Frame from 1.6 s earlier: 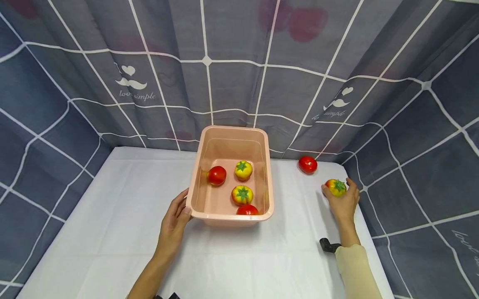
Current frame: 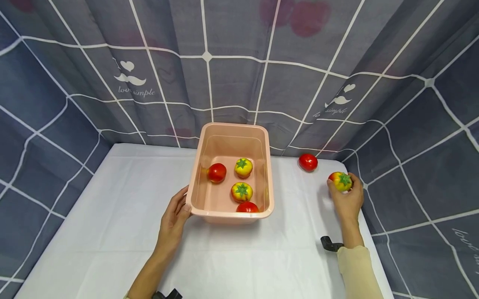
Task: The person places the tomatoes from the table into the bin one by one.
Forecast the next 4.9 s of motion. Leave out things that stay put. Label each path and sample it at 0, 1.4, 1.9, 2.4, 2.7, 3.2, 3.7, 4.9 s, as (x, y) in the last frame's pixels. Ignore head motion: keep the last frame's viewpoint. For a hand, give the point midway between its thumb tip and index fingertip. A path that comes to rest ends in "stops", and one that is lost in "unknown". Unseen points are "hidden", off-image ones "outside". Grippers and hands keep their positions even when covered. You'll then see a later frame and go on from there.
yellow-red tomato with green stem: (340, 182) (334, 172) (317, 166) (297, 160) (284, 158) (266, 157) (260, 160) (247, 165)
right hand: (341, 177) (336, 167) (316, 163) (294, 158) (281, 155) (264, 154) (257, 157) (241, 164)

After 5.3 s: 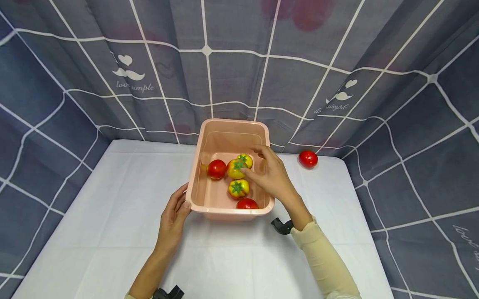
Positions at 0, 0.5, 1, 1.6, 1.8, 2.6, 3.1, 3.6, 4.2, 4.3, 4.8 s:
red tomato: (308, 159) (308, 159) (308, 159) (310, 159) (310, 159) (309, 160) (313, 160) (317, 165) (321, 177) stops
right hand: (244, 160) (267, 154) (294, 153) (309, 156) (308, 155) (309, 158) (313, 157) (315, 164) (319, 177) stops

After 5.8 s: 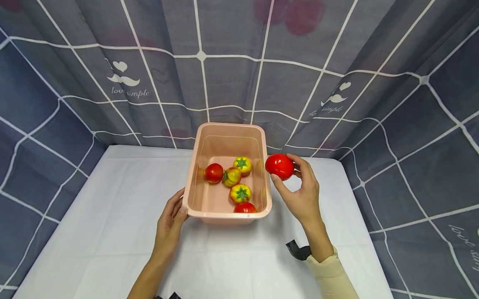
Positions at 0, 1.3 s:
red tomato: (279, 167) (251, 169)
right hand: (280, 166) (249, 168)

